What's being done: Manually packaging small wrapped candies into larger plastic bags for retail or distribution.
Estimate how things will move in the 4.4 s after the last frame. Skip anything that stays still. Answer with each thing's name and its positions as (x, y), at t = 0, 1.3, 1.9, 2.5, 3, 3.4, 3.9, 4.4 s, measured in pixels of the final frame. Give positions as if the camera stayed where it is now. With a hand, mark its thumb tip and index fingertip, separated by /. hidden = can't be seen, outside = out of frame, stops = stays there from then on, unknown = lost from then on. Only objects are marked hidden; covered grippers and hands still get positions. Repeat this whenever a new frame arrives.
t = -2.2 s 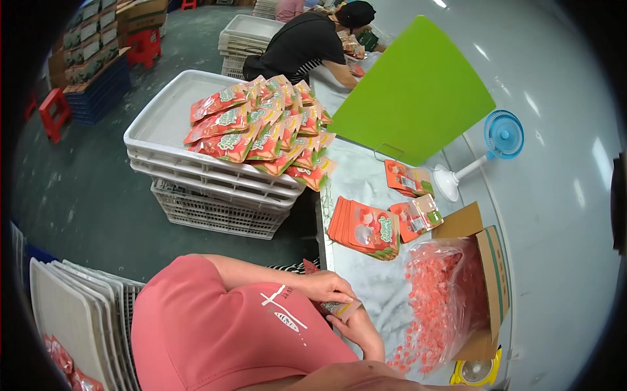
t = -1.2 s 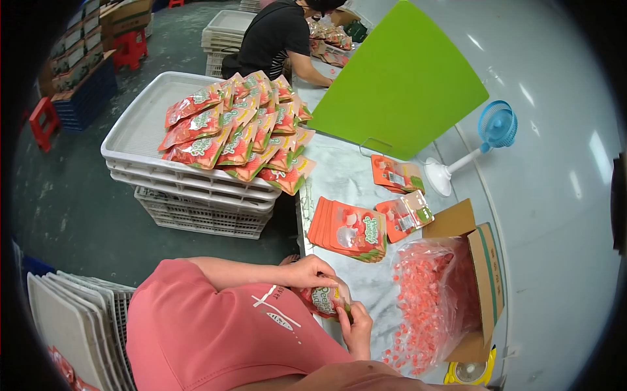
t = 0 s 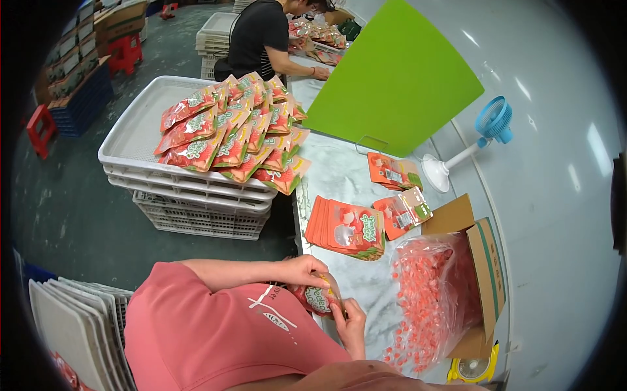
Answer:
filled orange candy pouch: (315, 296) (208, 104) (193, 91) (213, 91) (224, 92) stops
left hand: (323, 288)/(322, 285) (186, 94)/(190, 96) (174, 80)/(174, 82) (207, 91)/(207, 90) (216, 90)/(217, 92) (219, 90)/(222, 92) (214, 90)/(213, 88) (208, 91)/(207, 88)
right hand: (333, 305)/(336, 306) (331, 284)/(330, 280) (316, 282)/(313, 281) (302, 286)/(299, 285) (299, 285)/(297, 284) (298, 286)/(296, 285) (300, 285)/(298, 284) (302, 289)/(300, 287)

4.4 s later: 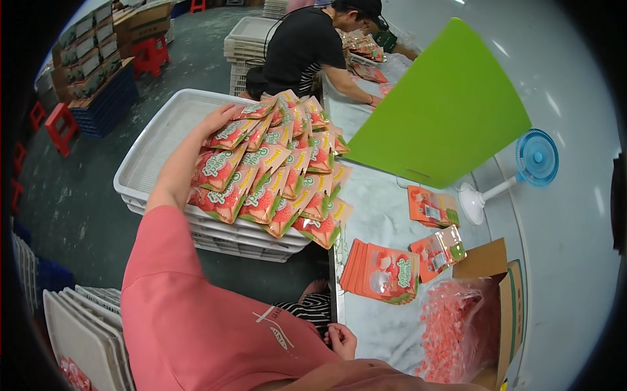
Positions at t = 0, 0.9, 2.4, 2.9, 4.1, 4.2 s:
left hand: (235, 109)/(233, 104) (269, 167)/(280, 158) (352, 299)/(368, 285) (352, 293)/(368, 283) (356, 290)/(371, 268) (356, 290)/(372, 268)
right hand: (330, 328)/(327, 325) (345, 329)/(341, 327) (364, 302)/(383, 289) (371, 290)/(391, 278) (393, 285)/(412, 280) (394, 284)/(413, 280)

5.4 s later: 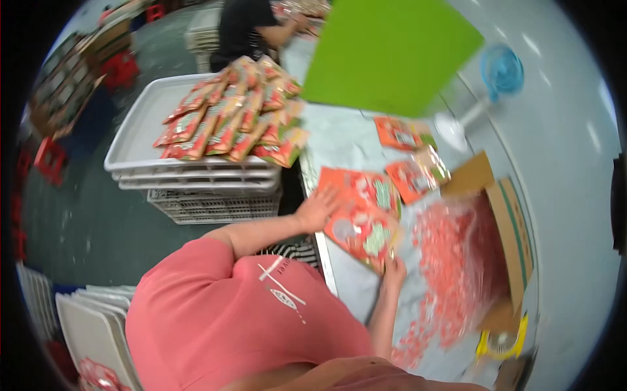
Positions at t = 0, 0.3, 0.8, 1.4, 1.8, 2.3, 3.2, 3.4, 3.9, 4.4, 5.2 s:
orange candy pouch: (363, 233) (361, 222) (371, 247) (362, 259) (360, 261) (368, 249) (384, 249) (387, 254) (401, 268) (394, 257) (369, 270)
left hand: (327, 217)/(340, 199) (325, 214)/(338, 193) (326, 184)/(345, 173) (355, 240)/(362, 236) (368, 280)/(357, 275) (371, 277)/(370, 279) (367, 282)/(364, 282) (364, 289)/(361, 286) (367, 294)/(365, 292) (371, 302)/(369, 297) (372, 309)/(367, 303)
right hand: (387, 253)/(386, 254) (383, 245)/(385, 240) (397, 269)/(396, 266) (375, 283)/(374, 284) (362, 286)/(362, 289) (376, 281)/(380, 279) (370, 290)/(375, 285) (368, 291)/(370, 286) (375, 285)/(380, 275) (384, 237)/(385, 225) (324, 200)/(319, 188)

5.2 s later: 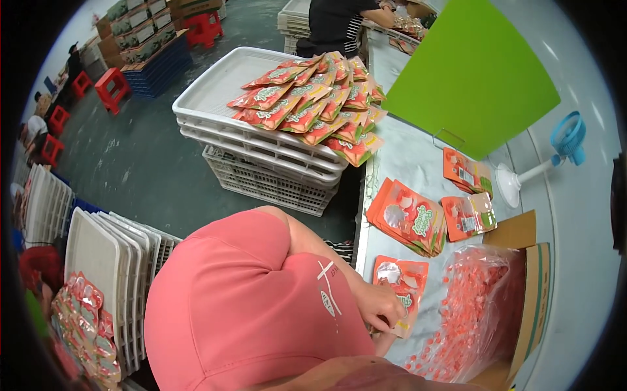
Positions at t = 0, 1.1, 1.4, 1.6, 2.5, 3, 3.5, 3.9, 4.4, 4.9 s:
orange candy pouch: (399, 291) (375, 294) (376, 294) (375, 303) (361, 291) (365, 286) (358, 280) (354, 283) stops
left hand: (384, 331)/(381, 324) (362, 313)/(386, 298) (366, 313)/(383, 296) (365, 312)/(378, 300) (364, 287)/(367, 286) (378, 275)/(378, 274) (368, 263)/(370, 265) (360, 266)/(365, 268) (359, 269)/(364, 270) (355, 269)/(361, 271)
right hand: (379, 211)/(377, 199) (385, 305)/(383, 297) (395, 312)/(388, 304) (398, 316)/(387, 309) (370, 319)/(381, 309) (386, 338)/(403, 340) (388, 355)/(402, 355) (397, 315)/(409, 314) (393, 331)/(404, 328) (404, 299)/(421, 302)

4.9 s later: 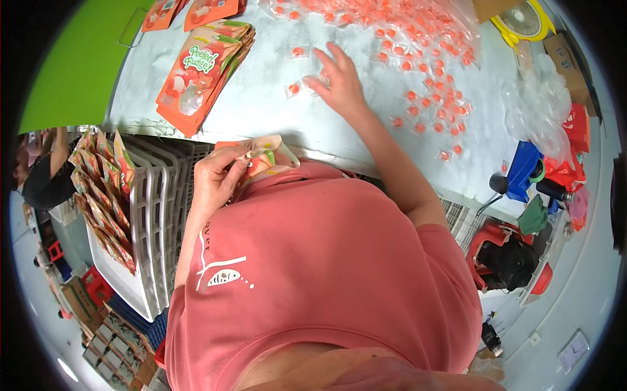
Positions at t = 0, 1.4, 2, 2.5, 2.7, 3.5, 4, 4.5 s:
handful of wrapped red candies: hidden (287, 89) (287, 89) (288, 85) (299, 86) stops
right hand: (311, 75)/(320, 52) (383, 88)/(383, 75) (375, 75)/(382, 61) (296, 88)/(301, 67) (366, 90)/(370, 75) (424, 128)/(424, 114) (403, 123)/(406, 110) (319, 106)/(321, 84)

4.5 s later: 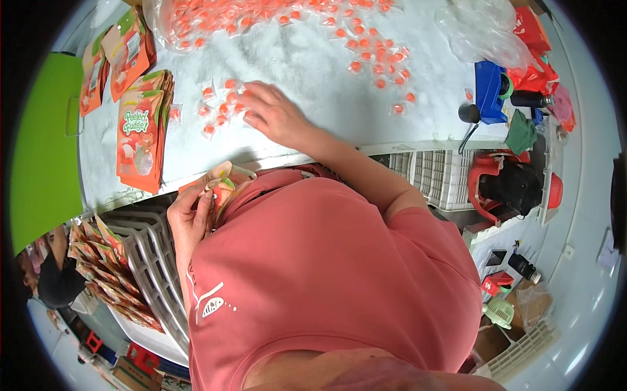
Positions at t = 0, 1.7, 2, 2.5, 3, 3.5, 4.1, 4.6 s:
orange candy pouch: (221, 191) (225, 186) (221, 190) (196, 168) (209, 151) (215, 147) (222, 150) (223, 151)
handful of wrapped red candies: (227, 106) (240, 107) (232, 106) (235, 115) (244, 112) (247, 119) (236, 109) (232, 112)
left hand: (206, 191)/(208, 181) (209, 192)/(209, 184) (209, 194)/(208, 183) (183, 178)/(181, 169) (200, 154)/(198, 141) (208, 151)/(205, 137) (215, 149)/(213, 137) (216, 150)/(214, 139)
right hand: (252, 115)/(244, 95) (272, 123)/(274, 84) (245, 134)/(232, 102) (248, 108)/(240, 107) (246, 106)/(243, 107) (247, 123)/(249, 122) (223, 104)/(224, 101) (231, 103)/(227, 99)

